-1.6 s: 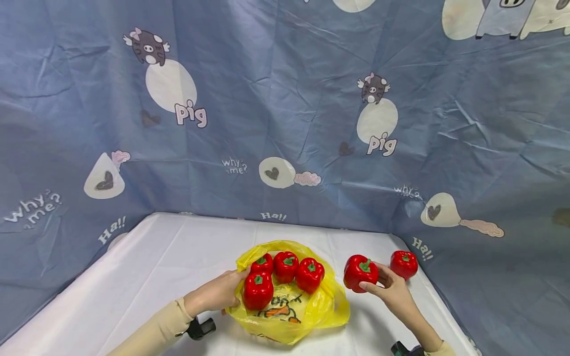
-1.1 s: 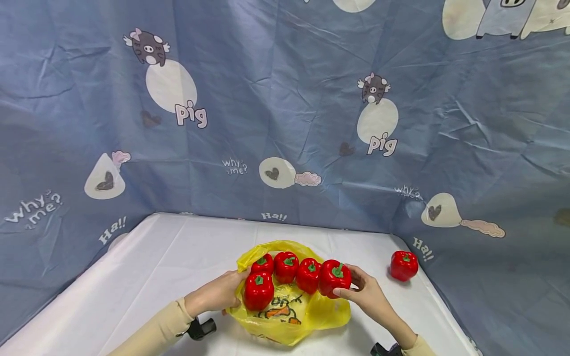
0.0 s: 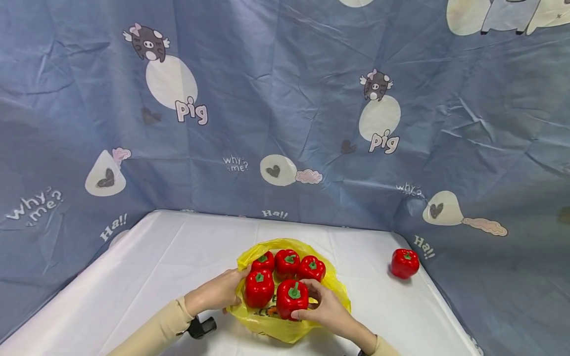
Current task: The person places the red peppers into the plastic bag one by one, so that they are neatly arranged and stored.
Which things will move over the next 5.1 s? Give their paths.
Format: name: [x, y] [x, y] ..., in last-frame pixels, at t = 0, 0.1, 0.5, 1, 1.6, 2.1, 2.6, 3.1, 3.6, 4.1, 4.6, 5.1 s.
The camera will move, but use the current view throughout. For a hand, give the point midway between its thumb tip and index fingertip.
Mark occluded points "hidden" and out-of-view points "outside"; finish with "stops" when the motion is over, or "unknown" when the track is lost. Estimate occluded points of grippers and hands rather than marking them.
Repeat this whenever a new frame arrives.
red bell pepper: [292, 299] [289, 301] [281, 310] [273, 314] [268, 318] stops
right hand: [289, 297] [286, 300] [278, 309] [270, 312] [265, 316] [269, 318] [266, 318] [273, 314] [290, 302] [315, 285] [335, 276] [366, 262]

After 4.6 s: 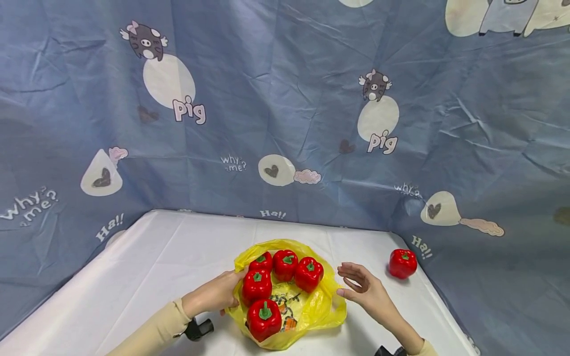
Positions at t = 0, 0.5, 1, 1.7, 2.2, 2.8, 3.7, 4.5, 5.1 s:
right hand: [333, 276] [364, 262] [392, 258] [411, 260] [409, 263] [402, 263] [403, 266] [402, 265] [393, 260]

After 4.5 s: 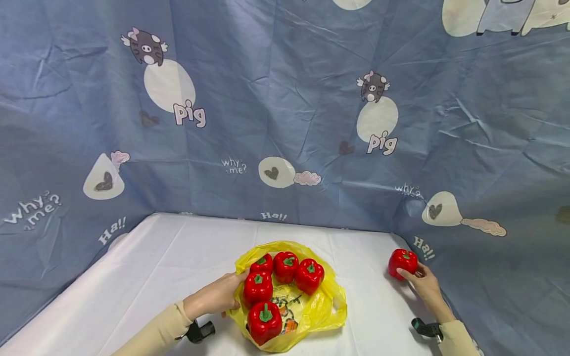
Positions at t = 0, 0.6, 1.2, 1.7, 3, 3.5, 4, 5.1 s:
red bell pepper: [403, 264] [395, 259] [383, 253] [368, 254] [322, 273] [312, 286] [301, 302] [293, 302]
right hand: [403, 266] [394, 261] [379, 255] [366, 255] [318, 274] [308, 286] [299, 298] [291, 302]

